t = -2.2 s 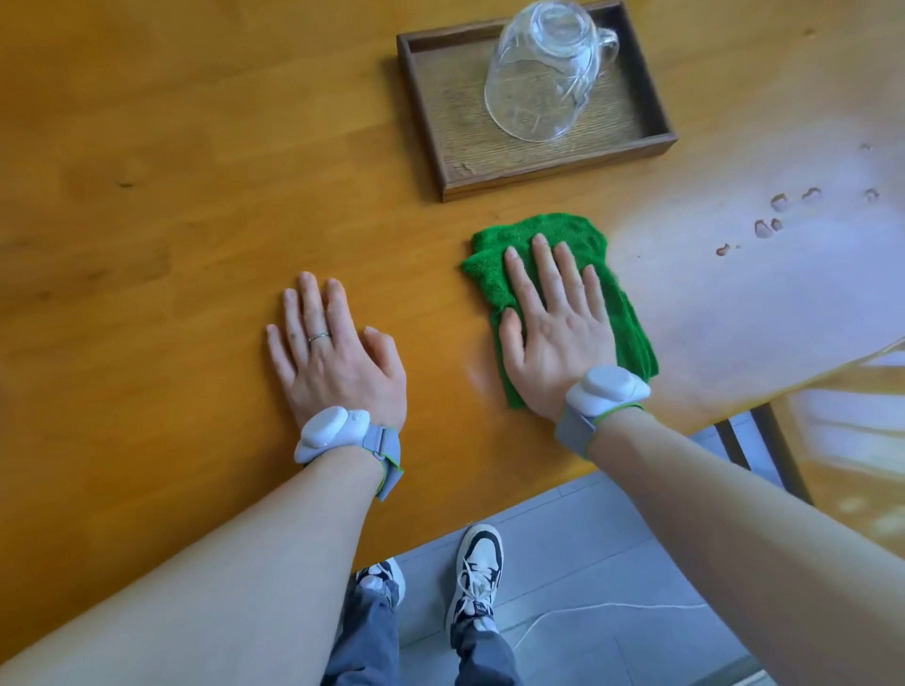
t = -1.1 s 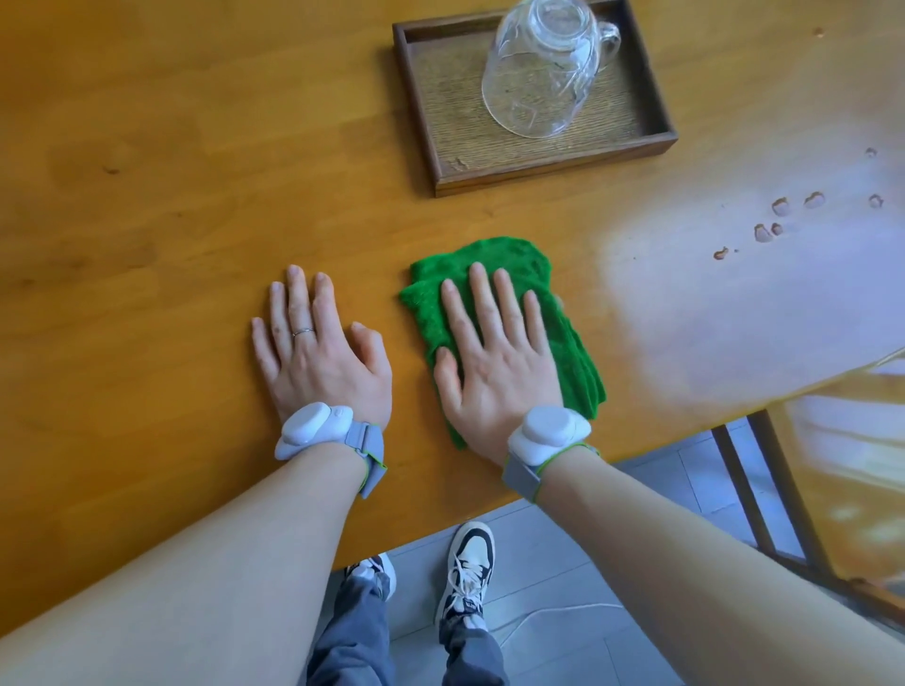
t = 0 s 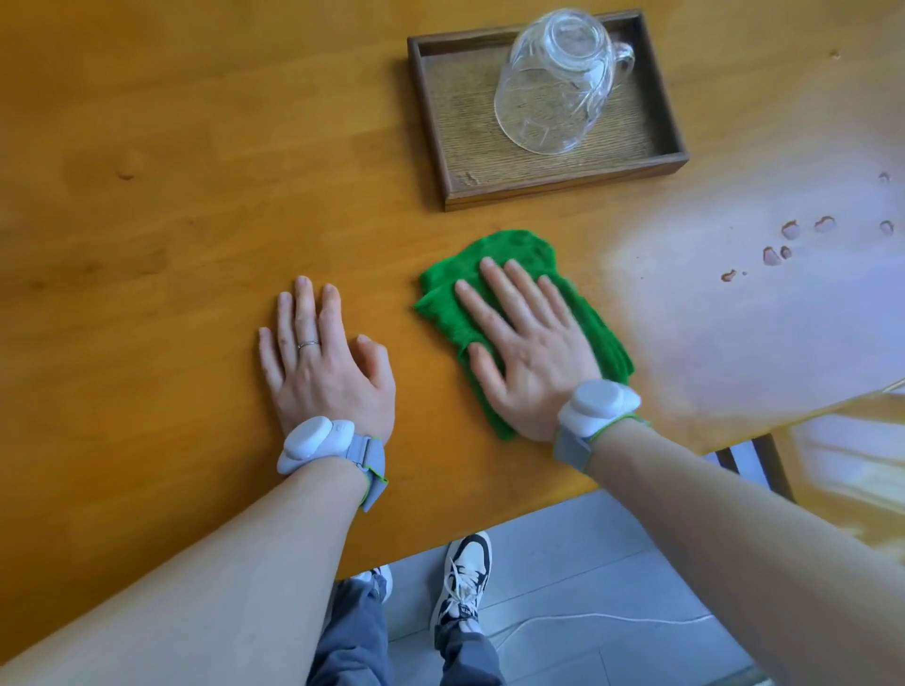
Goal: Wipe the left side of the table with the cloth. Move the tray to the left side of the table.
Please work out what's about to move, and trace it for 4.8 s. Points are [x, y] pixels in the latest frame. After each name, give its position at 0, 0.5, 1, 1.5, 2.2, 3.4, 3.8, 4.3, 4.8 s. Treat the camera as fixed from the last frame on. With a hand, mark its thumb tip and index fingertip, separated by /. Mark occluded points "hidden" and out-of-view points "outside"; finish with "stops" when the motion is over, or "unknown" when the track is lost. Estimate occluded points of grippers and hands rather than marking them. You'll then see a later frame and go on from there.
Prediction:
wooden tray: [546, 109] [546, 109] [546, 109] [546, 109] [546, 109] [538, 110] [540, 108] [469, 124] [362, 148]
clear glass cup with handle: [554, 82] [554, 82] [554, 82] [554, 82] [554, 82] [549, 94] [550, 92] [479, 106] [366, 130]
left hand: [352, 342]/[320, 290] [352, 341]/[320, 289] [354, 343]/[320, 291] [360, 343]/[330, 306] [432, 135]/[394, 125] [459, 99]/[408, 93] [460, 100]/[409, 98] [391, 109]/[335, 107] [267, 134]/[212, 133]
right hand: [475, 341]/[469, 277] [464, 341]/[482, 276] [463, 345]/[479, 276] [459, 342]/[474, 277] [657, 133]/[666, 158] [651, 71]/[657, 72] [653, 68]/[649, 74] [581, 77]/[582, 72] [469, 104]/[476, 107]

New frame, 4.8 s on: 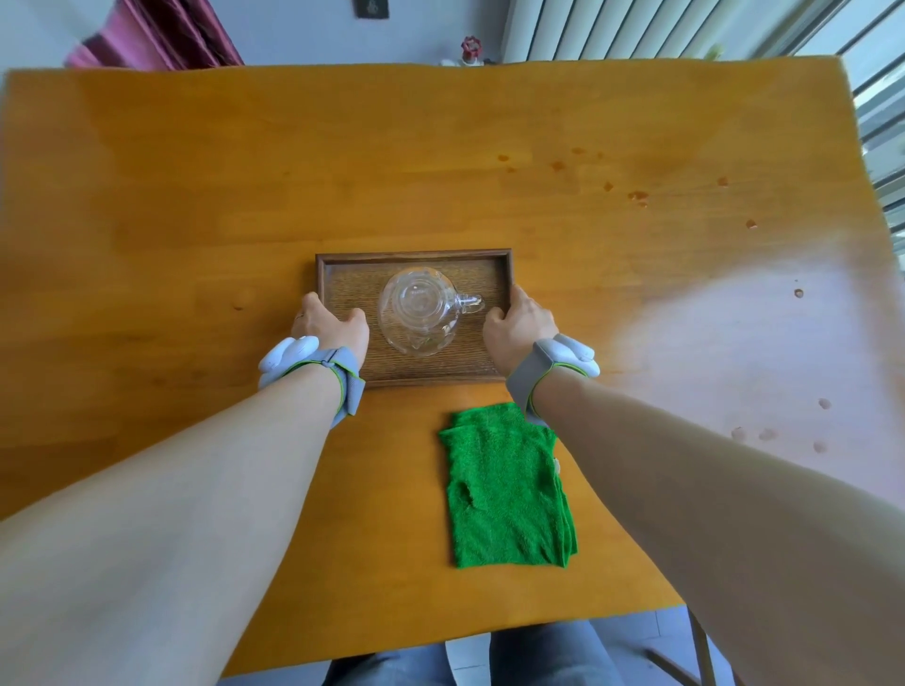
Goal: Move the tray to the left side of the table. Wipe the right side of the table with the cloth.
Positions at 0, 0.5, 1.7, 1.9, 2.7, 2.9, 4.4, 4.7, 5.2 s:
green cloth: [506, 488] [506, 488] [506, 488] [506, 488] [505, 476] [507, 469] [556, 400] [571, 489] [579, 412]
wooden tray: [414, 317] [324, 325] [275, 326] stops
clear glass cup with handle: [420, 310] [323, 318] [271, 323] stops
left hand: [349, 308]/[308, 294] [246, 319]/[206, 307] [250, 390]/[211, 368] [288, 420]/[258, 396] [440, 443]/[416, 406] stops
right hand: [500, 306]/[506, 297] [406, 312]/[419, 298] [396, 381]/[417, 348] [415, 398]/[441, 356] [471, 467]/[478, 418] [473, 459]/[480, 408] [525, 395]/[530, 346] [537, 488]/[538, 431] [546, 408]/[549, 358]

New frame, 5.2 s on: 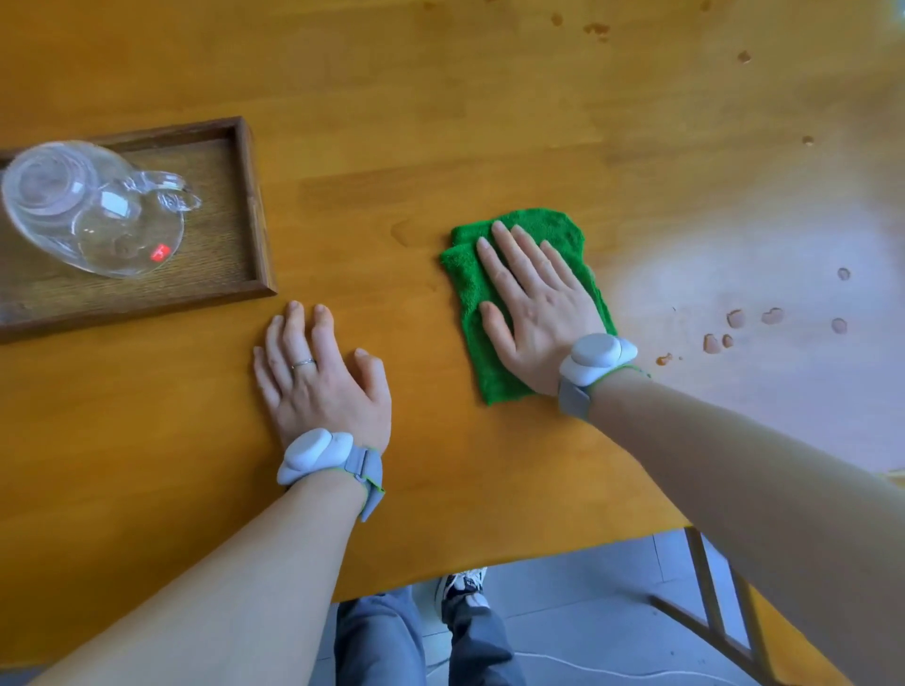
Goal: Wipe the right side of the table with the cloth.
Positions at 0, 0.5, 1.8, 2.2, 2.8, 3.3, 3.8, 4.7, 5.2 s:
green cloth: [529, 304] [576, 357] [635, 255] [626, 356] [586, 287] [530, 185] [525, 264] [459, 63] [473, 142]
left hand: [351, 356]/[313, 315] [430, 285]/[420, 290] [430, 281]/[422, 293] [430, 281]/[421, 292] [431, 283]/[421, 292] [431, 282]/[422, 293] [415, 252]/[415, 276] [362, 136]/[359, 147] [364, 133]/[358, 136]
right hand: [486, 303]/[488, 241] [534, 356]/[527, 290] [592, 251]/[604, 194] [578, 357]/[582, 290] [539, 289]/[548, 227] [491, 191]/[484, 136] [484, 274]/[478, 213] [427, 83]/[421, 30] [440, 165]/[435, 106]

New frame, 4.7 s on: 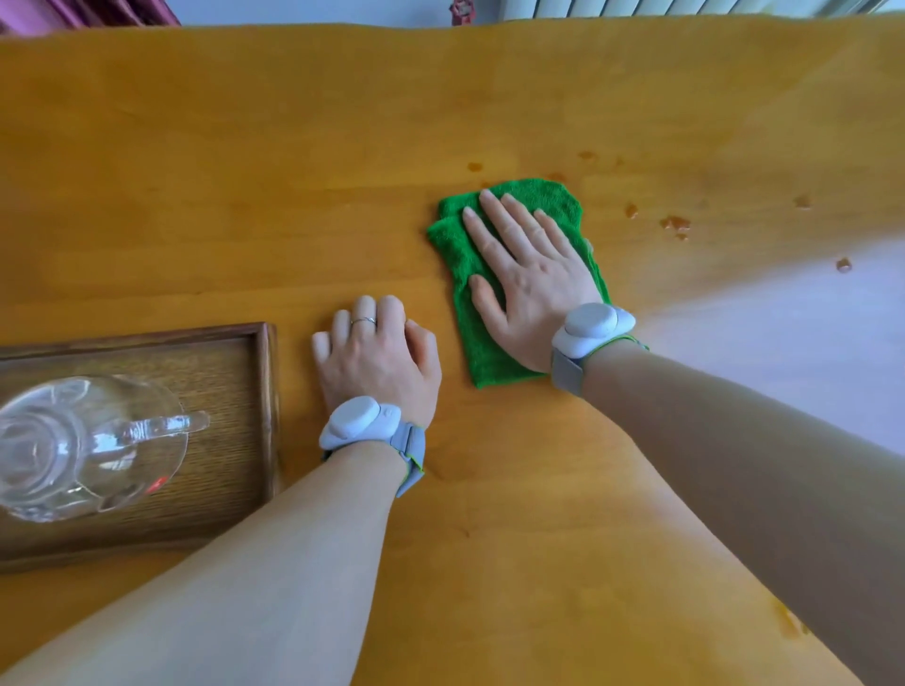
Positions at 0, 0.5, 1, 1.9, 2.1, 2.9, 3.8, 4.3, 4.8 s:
green cloth: [519, 280] [530, 376] [493, 195] [537, 215] [547, 320] [589, 331] [645, 250] [662, 239] [684, 327]
left hand: [399, 328]/[393, 340] [401, 328]/[394, 332] [401, 329]/[396, 340] [400, 330]/[394, 341] [398, 329]/[393, 340] [397, 326]/[391, 337] [511, 272]/[504, 282] stops
right hand: [478, 278]/[475, 212] [484, 372]/[484, 300] [451, 192]/[450, 130] [495, 213]/[496, 152] [501, 320]/[503, 252] [545, 326]/[549, 260] [607, 246]/[614, 183] [629, 233]/[623, 171] [642, 323]/[648, 255]

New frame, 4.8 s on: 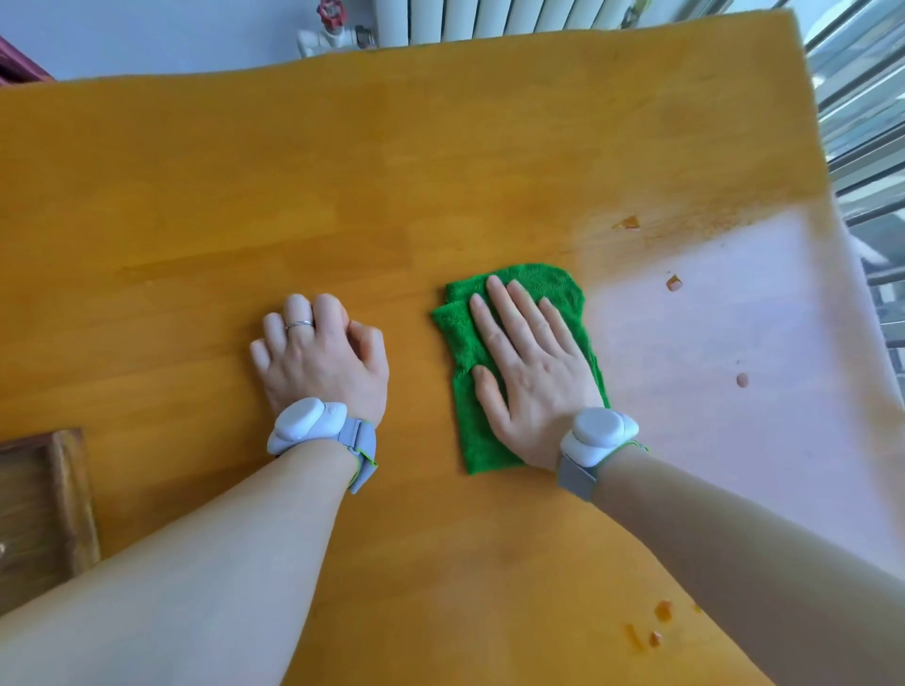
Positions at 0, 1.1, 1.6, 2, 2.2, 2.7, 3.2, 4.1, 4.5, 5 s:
green cloth: [520, 366] [549, 314] [571, 302] [573, 304] [578, 241] [575, 351] [576, 243] [639, 230] [648, 372] [653, 230]
left hand: [343, 330]/[336, 341] [342, 331]/[336, 342] [344, 328]/[338, 339] [342, 330]/[335, 341] [342, 329]/[335, 340] [342, 328]/[335, 339] [337, 326]/[329, 335] [507, 293]/[501, 297] stops
right hand: [480, 366]/[481, 295] [512, 314]/[502, 246] [531, 296]/[543, 230] [537, 304]/[529, 237] [544, 237]/[544, 172] [535, 346]/[542, 275] [539, 239]/[543, 174] [604, 222]/[612, 157] [606, 371]/[611, 302] [620, 222]/[627, 161]

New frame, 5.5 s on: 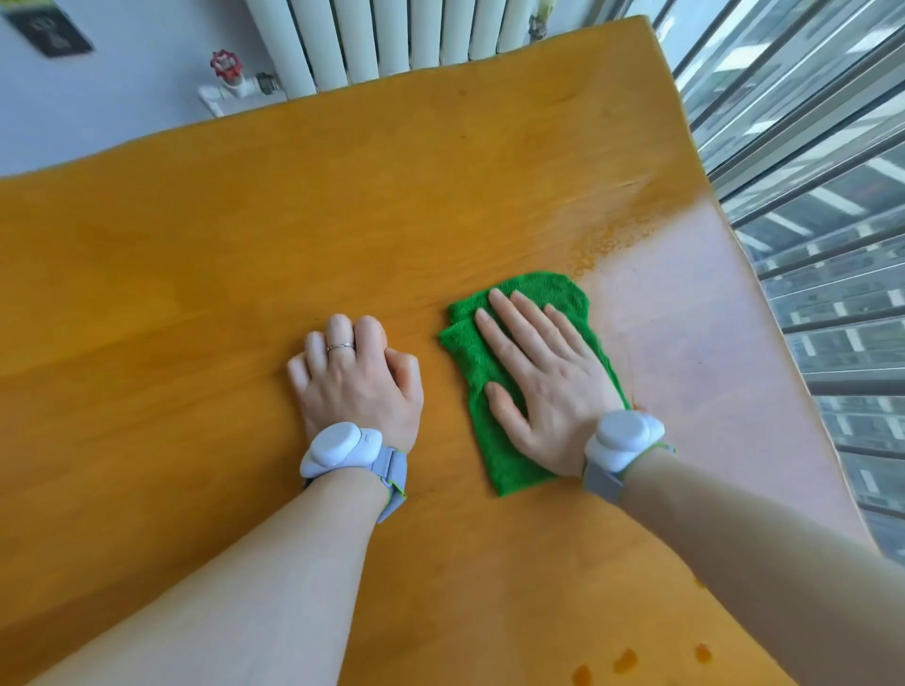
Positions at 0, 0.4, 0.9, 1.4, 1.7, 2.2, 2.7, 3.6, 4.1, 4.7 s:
green cloth: [533, 380] [547, 257] [602, 388] [613, 215] [632, 358] [634, 215] [659, 352] [697, 355] [678, 308] [645, 289]
left hand: [377, 355]/[372, 360] [379, 355]/[374, 361] [478, 307]/[462, 304] [485, 292]/[480, 295] [488, 291]/[481, 294] [496, 283]/[483, 295] stops
right hand: [492, 379]/[486, 307] [507, 256]/[510, 190] [556, 385]/[550, 313] [578, 210]/[578, 148] [589, 358]/[588, 288] [599, 205]/[603, 146] [616, 341]/[628, 274] [658, 337]/[683, 276] [639, 295]/[668, 237] [613, 278]/[623, 216]

